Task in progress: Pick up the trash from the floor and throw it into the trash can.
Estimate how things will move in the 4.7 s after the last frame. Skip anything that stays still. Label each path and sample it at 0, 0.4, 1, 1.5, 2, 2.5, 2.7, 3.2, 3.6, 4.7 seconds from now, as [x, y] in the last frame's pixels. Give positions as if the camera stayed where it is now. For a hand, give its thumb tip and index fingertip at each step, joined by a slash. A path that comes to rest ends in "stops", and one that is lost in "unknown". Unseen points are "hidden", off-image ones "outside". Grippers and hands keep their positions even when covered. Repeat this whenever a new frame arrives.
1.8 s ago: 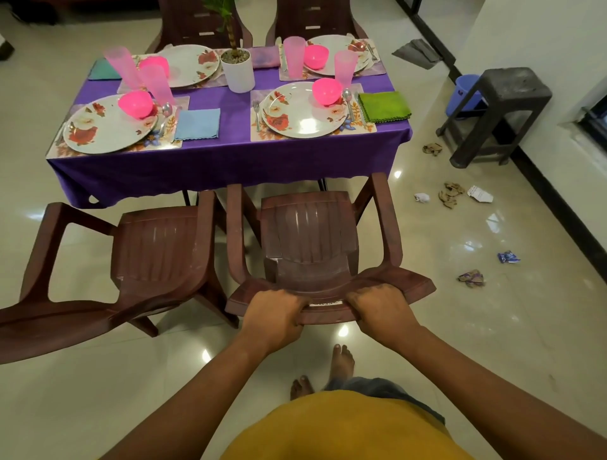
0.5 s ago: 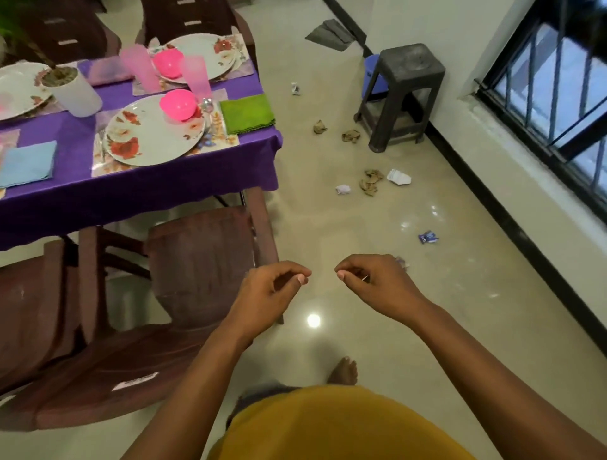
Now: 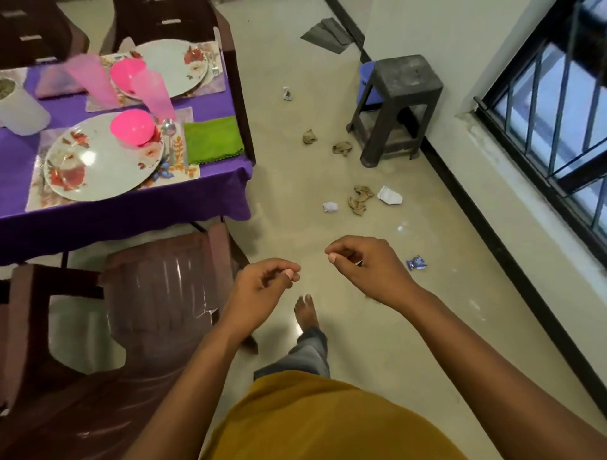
grey plastic tray: hidden hidden [178, 57] [178, 57] [178, 57] [178, 57] [178, 57] [171, 78] [173, 83] [159, 19]
left hand: [288, 272]/[298, 269] [294, 175]/[304, 170] [286, 73]/[293, 70] [248, 12]/[252, 10] outside [163, 16]/[164, 20] [170, 43]/[168, 58] [174, 94]/[165, 106] [174, 104]/[172, 117] [164, 47]/[166, 65]
right hand: [332, 255]/[326, 253] [342, 159]/[336, 158] [320, 55]/[316, 57] outside/[274, 2] outside outside [181, 22]/[180, 26] [189, 56]/[182, 57] [187, 56]/[180, 56] outside

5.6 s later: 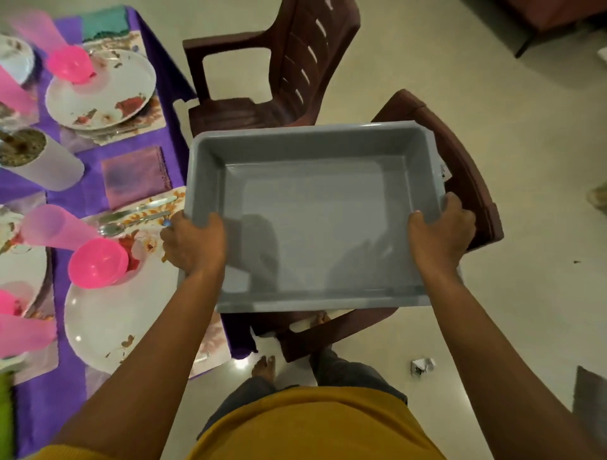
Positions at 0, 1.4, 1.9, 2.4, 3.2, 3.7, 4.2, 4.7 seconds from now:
grey plastic tray: [318, 218] outside outside outside outside outside outside outside
left hand: [212, 212]/[188, 216] outside outside outside outside outside unknown
right hand: [418, 213]/[447, 196] outside outside outside outside outside outside outside

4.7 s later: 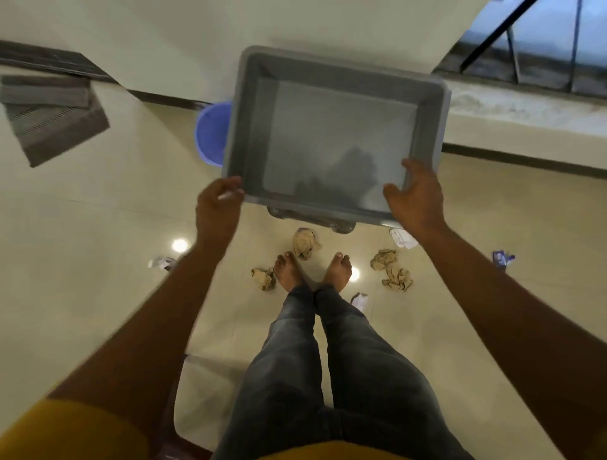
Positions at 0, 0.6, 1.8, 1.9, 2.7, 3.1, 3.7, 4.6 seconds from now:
grey plastic tray: [336, 138] [324, 157] stops
crushed white printed carton: [163, 264] [163, 264] [163, 264] [163, 264] [159, 251] [150, 248] [181, 228] [204, 257]
left hand: [244, 196]/[244, 185] [154, 334]/[165, 319] [139, 302]/[143, 295] [144, 300]/[148, 294] [135, 265]/[138, 267] [132, 244]/[129, 228] [161, 209]/[169, 209] [199, 258]/[205, 254]
right hand: [387, 184]/[404, 162] [239, 260]/[230, 251] [151, 264]/[151, 265] [157, 264]/[158, 265] [161, 249]/[159, 251] [146, 245]/[141, 241] [172, 217]/[180, 222] [220, 280]/[222, 285]

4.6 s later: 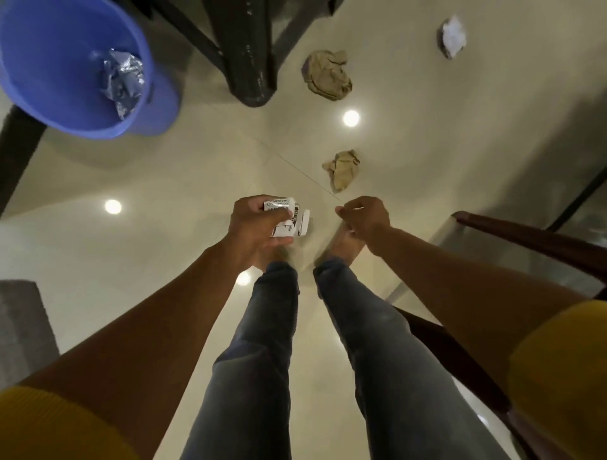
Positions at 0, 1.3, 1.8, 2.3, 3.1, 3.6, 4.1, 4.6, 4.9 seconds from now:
crushed white printed carton: [286, 217] [369, 167] [419, 179] hidden hidden hidden hidden hidden outside
small crumpled brown paper: [342, 170] [412, 175] [442, 170] [401, 118] [305, 99] [328, 93] [402, 38] outside outside
crumpled brown paper with purple mark: [327, 75] [327, 75] [327, 75] [327, 75] [323, 69] [341, 64] [470, 6] outside outside
left hand: [290, 214]/[287, 205] [401, 167]/[401, 154] [499, 124]/[468, 157] [433, 102]/[411, 96] [333, 82]/[311, 82] [351, 78]/[340, 72] outside/[432, 4] outside outside
right hand: [334, 206]/[342, 209] [436, 184]/[432, 178] [466, 178]/[468, 172] [455, 112]/[454, 111] [328, 82]/[351, 59] [350, 80]/[361, 67] [492, 8]/outside outside outside

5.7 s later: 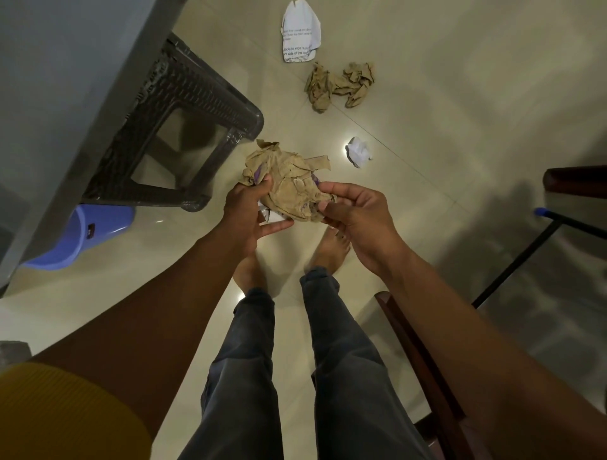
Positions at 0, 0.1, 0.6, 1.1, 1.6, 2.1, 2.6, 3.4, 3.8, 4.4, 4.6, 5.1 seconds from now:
crushed white printed carton: [271, 214] [271, 215] [280, 216] [306, 185] [300, 200] hidden hidden hidden hidden hidden hidden hidden
small crumpled brown paper: [261, 156] [261, 157] [283, 160] [307, 144] [295, 139] [295, 139] [290, 149] [278, 158] [290, 166] [283, 187] [282, 180] [230, 257]
crumpled brown paper with purple mark: [292, 186] [292, 188] [308, 194] [344, 173] [317, 183] [285, 191] [270, 192] [289, 187] [296, 187] [289, 208] [292, 206] [254, 307]
small white paper ball: [358, 152] [358, 152] [358, 152] [358, 152] [358, 152] [358, 152] [358, 152] [358, 152] [354, 146] [346, 171] [334, 171] [299, 256]
left hand: [271, 178]/[270, 178] [272, 181]/[268, 178] [292, 179]/[291, 183] [298, 179]/[308, 163] [299, 155]/[314, 170] [288, 188]/[277, 176] [270, 189]/[267, 181] [285, 161]/[283, 164] [294, 171]/[291, 166] [287, 191]/[282, 186] [289, 184]/[283, 176] [250, 241]/[251, 226]
right hand: [322, 208]/[319, 191] [324, 208]/[319, 193] [310, 175]/[324, 158] [345, 164]/[337, 163] [327, 175]/[320, 178] [305, 172]/[310, 162] [299, 161]/[296, 143] [291, 171]/[283, 169] [348, 174]/[347, 151] [339, 179]/[348, 167] [324, 167]/[331, 153] [278, 245]/[283, 222]

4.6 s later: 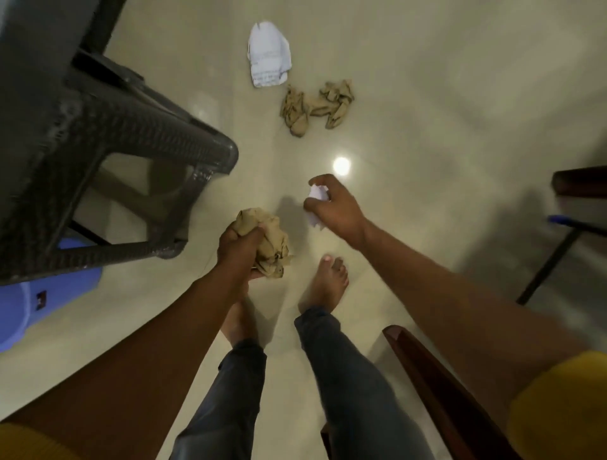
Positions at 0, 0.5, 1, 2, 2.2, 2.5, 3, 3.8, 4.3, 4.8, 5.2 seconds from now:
small crumpled brown paper: [254, 224] [117, 419] hidden outside outside outside outside hidden hidden hidden hidden
crumpled brown paper with purple mark: [269, 251] outside hidden outside outside outside outside hidden hidden hidden hidden
small white paper ball: [317, 204] [250, 384] hidden outside outside outside outside hidden hidden hidden hidden
left hand: [264, 226]/[257, 216] [167, 367]/[184, 323] unknown
right hand: [302, 203]/[310, 185] [197, 393]/[223, 323] unknown

